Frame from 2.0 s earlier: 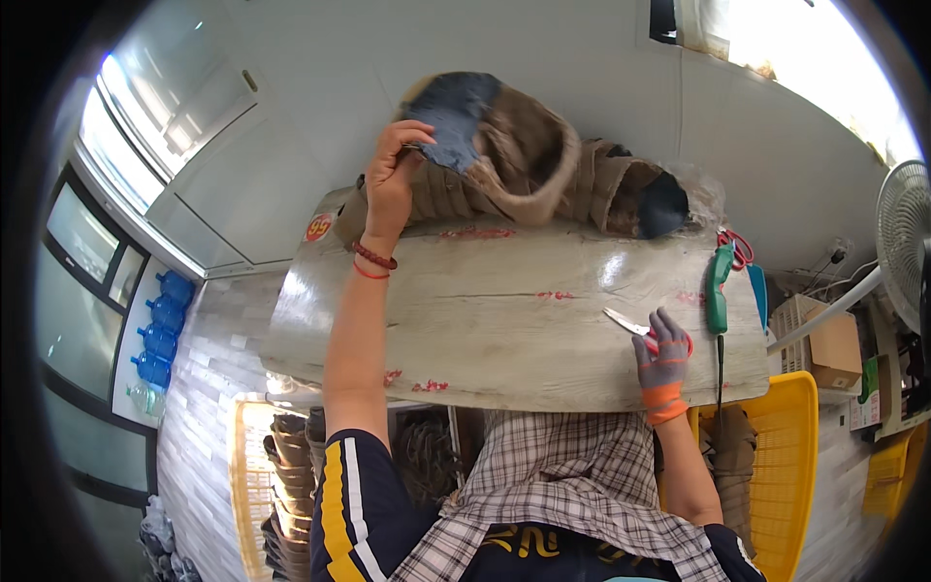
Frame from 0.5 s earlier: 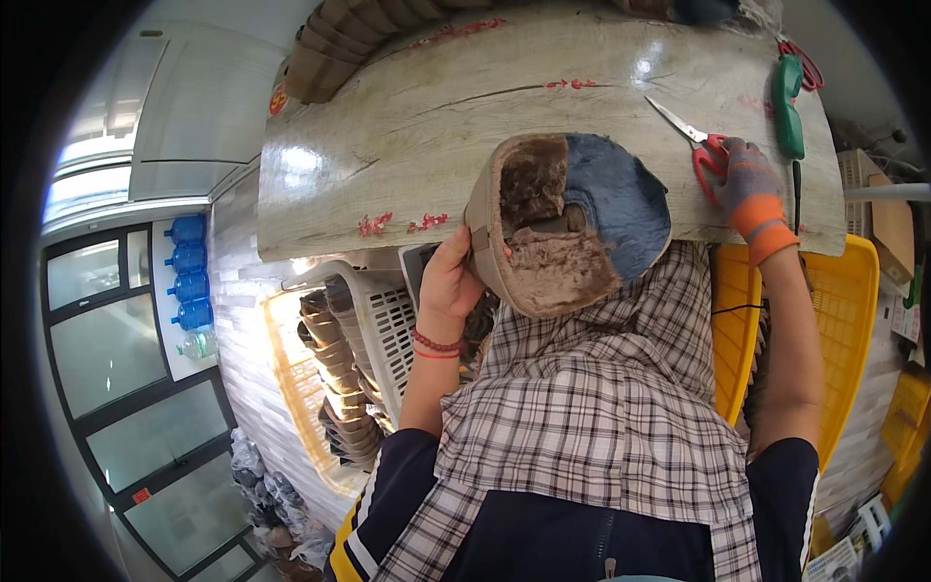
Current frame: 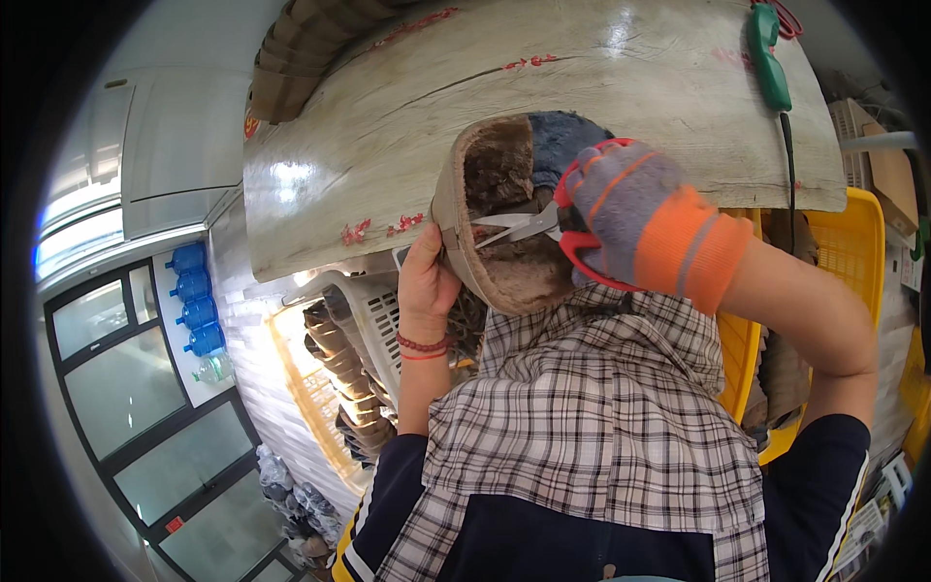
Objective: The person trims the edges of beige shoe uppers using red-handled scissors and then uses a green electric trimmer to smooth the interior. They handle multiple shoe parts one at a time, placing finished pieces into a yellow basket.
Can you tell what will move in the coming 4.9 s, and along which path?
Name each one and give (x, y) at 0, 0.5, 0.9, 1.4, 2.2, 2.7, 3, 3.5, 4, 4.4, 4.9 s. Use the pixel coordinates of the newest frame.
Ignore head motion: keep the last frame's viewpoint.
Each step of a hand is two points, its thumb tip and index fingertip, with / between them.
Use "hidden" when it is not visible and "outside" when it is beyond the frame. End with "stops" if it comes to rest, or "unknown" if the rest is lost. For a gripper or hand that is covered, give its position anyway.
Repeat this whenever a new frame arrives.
red-handled scissors: (560, 220) (534, 222) (609, 153) (686, 112) (702, 123) stops
fur-lined beige shoe upper: (521, 208) (513, 212) (537, 214) (528, 160) outside outside outside outside outside outside outside
long stack of beige shoe uppers: (320, 36) (320, 36) (320, 36) (320, 36) outside outside outside (400, 3) (411, 124) (419, 99) (413, 97)
left hand: (425, 223)/(457, 214) (428, 224)/(458, 214) (421, 224)/(455, 214) (399, 182)/(434, 160) outside (249, 110)/(243, 119) (261, 114)/(266, 108) (260, 129)/(273, 114) (280, 264)/(292, 245) (287, 209)/(256, 199) (300, 192)/(286, 162)
right hand: (591, 237)/(596, 200) (586, 255)/(578, 233) (636, 173)/(640, 145) (699, 129)/(716, 113) outside outside outside outside outside (609, 57)/(644, 18) (612, 76)/(643, 42)

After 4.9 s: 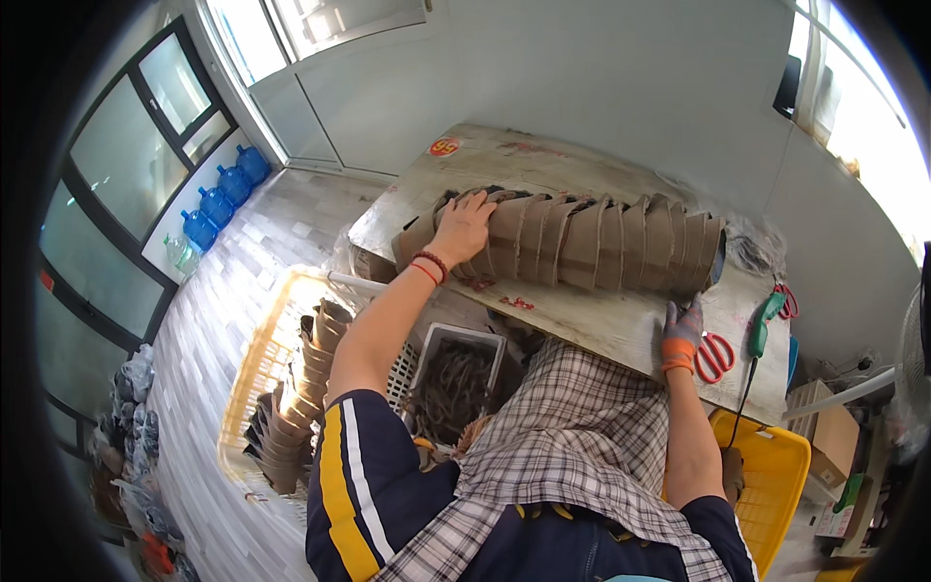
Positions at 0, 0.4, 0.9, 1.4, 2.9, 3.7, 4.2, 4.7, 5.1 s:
fur-lined beige shoe upper: (704, 253) (708, 254) (708, 253) (708, 251) (563, 197) (365, 305) hidden hidden hidden
long stack of beige shoe uppers: (564, 242) (569, 241) (574, 240) (566, 239) (409, 308) (360, 402) (355, 363) hidden hidden
left hand: (483, 226)/(492, 203) (540, 221)/(538, 185) (616, 235)/(593, 215) (642, 227)/(661, 202) (293, 398)/(302, 378) (331, 514)/(330, 514) (324, 413)/(309, 400) (661, 415)/(678, 422) (644, 442)/(656, 448)
right hand: (673, 306)/(700, 295) (672, 304)/(699, 293) (670, 305)/(696, 295) (668, 304)/(693, 295) (526, 224)/(523, 214) (422, 330)/(429, 313) (692, 446)/(708, 435) (647, 559)/(641, 563) outside

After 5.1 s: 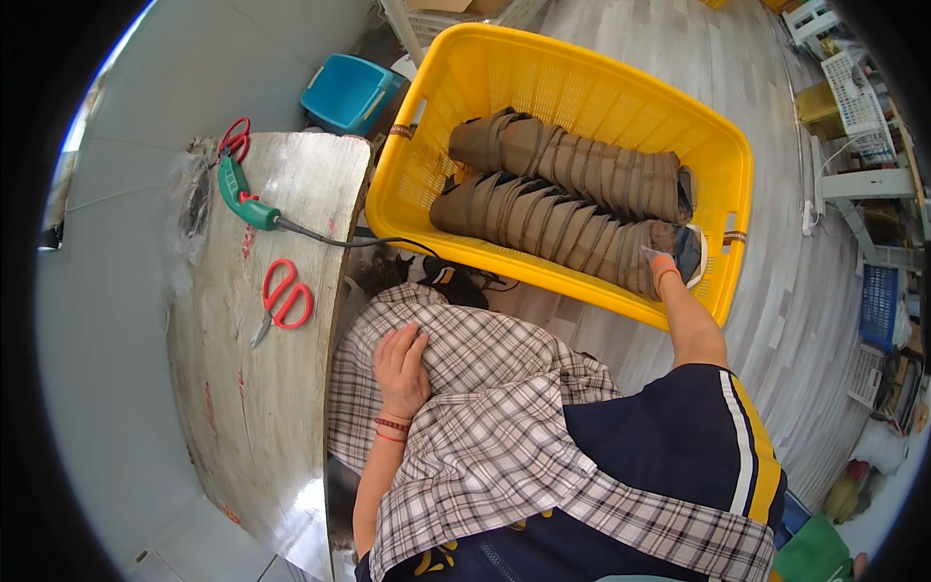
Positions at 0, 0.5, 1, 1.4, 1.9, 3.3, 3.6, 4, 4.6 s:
short stack of beige shoe uppers: (652, 256) (650, 266) (640, 282) (615, 238) (173, 335) (209, 402) (202, 391) (165, 395) (165, 395)
short stack of beige shoe uppers: (567, 230) (567, 230) (567, 230) (567, 230) (567, 230) (569, 232) (577, 234) (589, 232) (270, 273)
left hand: (415, 357)/(422, 338) (418, 371)/(425, 348) (420, 346)/(431, 327) (534, 292)/(514, 258) (265, 495)/(229, 464) (254, 503)/(251, 488) (252, 503)/(251, 489) (243, 495)/(231, 493) (215, 375)/(190, 360)
right hand: (649, 271)/(648, 252) (619, 271)/(623, 253) (625, 262)/(623, 270) (629, 264)/(628, 242) (189, 401)/(175, 330) (563, 222)/(579, 226) (588, 217)/(583, 223) (628, 222)/(617, 213) (442, 147)/(432, 146)

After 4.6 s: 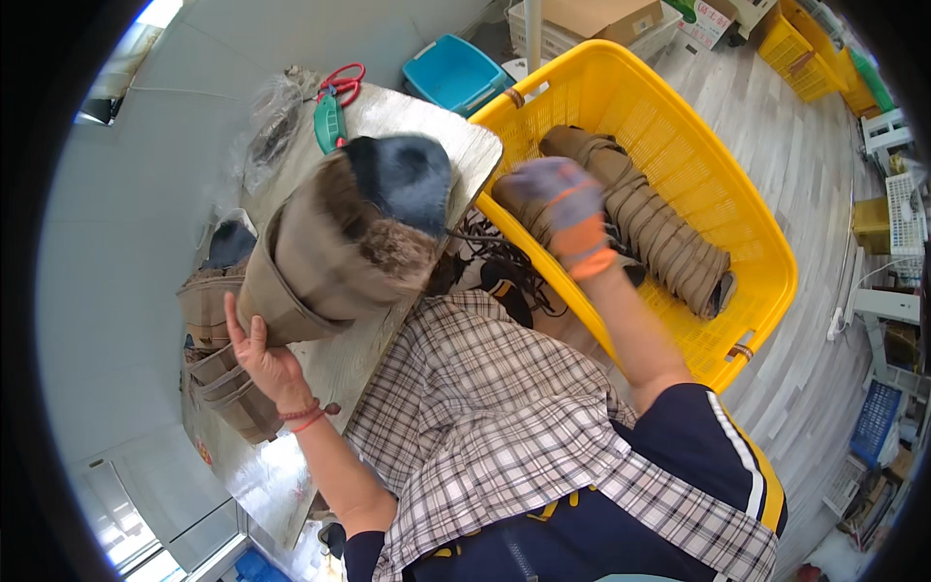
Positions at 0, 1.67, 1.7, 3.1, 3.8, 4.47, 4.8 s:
short stack of beige shoe uppers: (524, 204) (333, 141) (294, 142) (260, 165) stops
short stack of beige shoe uppers: (592, 160) (592, 160) (592, 160) (584, 170) (593, 169) (215, 314) (210, 298)
left hand: (257, 319)/(233, 296) (341, 289)/(285, 247) (288, 284)/(248, 255) (206, 345)/(194, 324) (501, 284)/(460, 236) (242, 360)/(228, 352) (228, 363)/(216, 350)
right hand: (542, 180)/(530, 173) (343, 205)/(348, 137) (290, 216)/(300, 159) (626, 196)/(614, 189) (641, 205)/(649, 158) (282, 166)/(278, 156) (384, 105)/(399, 93)

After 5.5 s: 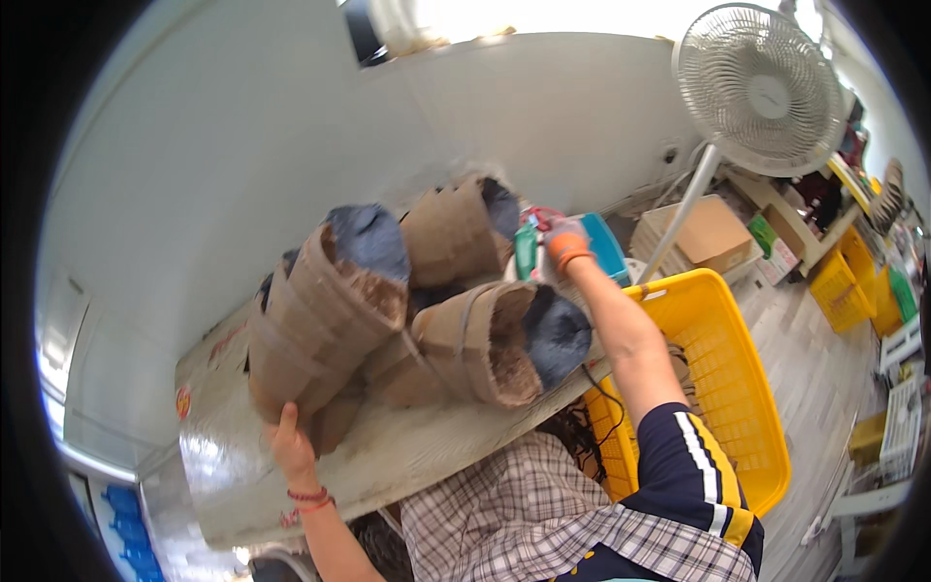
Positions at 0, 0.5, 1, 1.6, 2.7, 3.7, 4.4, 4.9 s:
green electric trimmer: (527, 249) (501, 254) (537, 265) (623, 309) (469, 573) outside outside outside
short stack of beige shoe uppers: (326, 313) (316, 321) (311, 322) (280, 347) (367, 328) stops
beige shoe upper with strap: hidden hidden hidden hidden (324, 539) (344, 556) outside (305, 580)
left hand: (284, 406)/(278, 389) (276, 411)/(267, 390) (276, 400)/(258, 372) (239, 409)/(224, 386) (272, 549)/(278, 531) (290, 554)/(300, 532) outside/(285, 579) outside
right hand: (540, 237)/(548, 226) (490, 286)/(512, 276) (534, 274)/(546, 269) (628, 306)/(626, 297) (511, 518)/(511, 480) (507, 554)/(501, 523) outside/(457, 543) outside/(436, 540)

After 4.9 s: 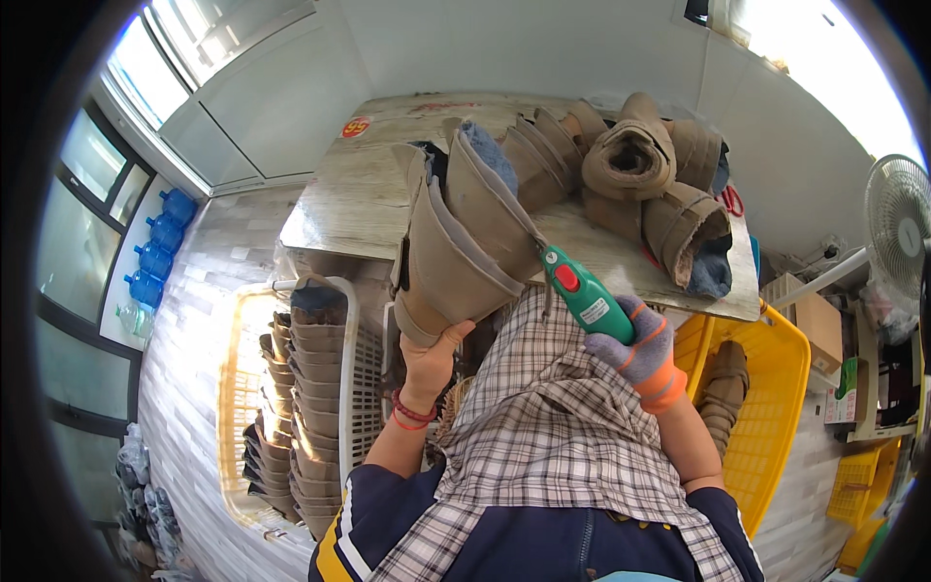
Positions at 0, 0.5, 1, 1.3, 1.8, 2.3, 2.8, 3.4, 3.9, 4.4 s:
green electric trimmer: (588, 298) (589, 281) (625, 267) (637, 296) (636, 316) (627, 321) (608, 317) (597, 313) (608, 303) (620, 290)
beige shoe upper with strap: (492, 201) (494, 184) (438, 189) (441, 181) stops
beige shoe upper with strap: (444, 269) (444, 265) (396, 221) (374, 162) (473, 238) (489, 247) (487, 255) (481, 224) (493, 213) (508, 234)
left hand: (466, 327)/(447, 292) (467, 352)/(473, 329) (400, 278)/(401, 261) (382, 183)/(385, 181) (411, 204)/(435, 197) (434, 213)/(462, 208) (429, 226)/(456, 217) (443, 265)/(443, 217) (511, 304)/(515, 286) (511, 321)/(535, 303)
right hand: (584, 343)/(600, 307) (589, 326)/(604, 300) (622, 296)/(630, 293) (632, 324)/(649, 312) (630, 348)/(661, 315) (621, 352)/(647, 319) (604, 352)/(625, 311) (592, 359)/(613, 313) (601, 351)/(620, 310) (625, 324)/(622, 316)

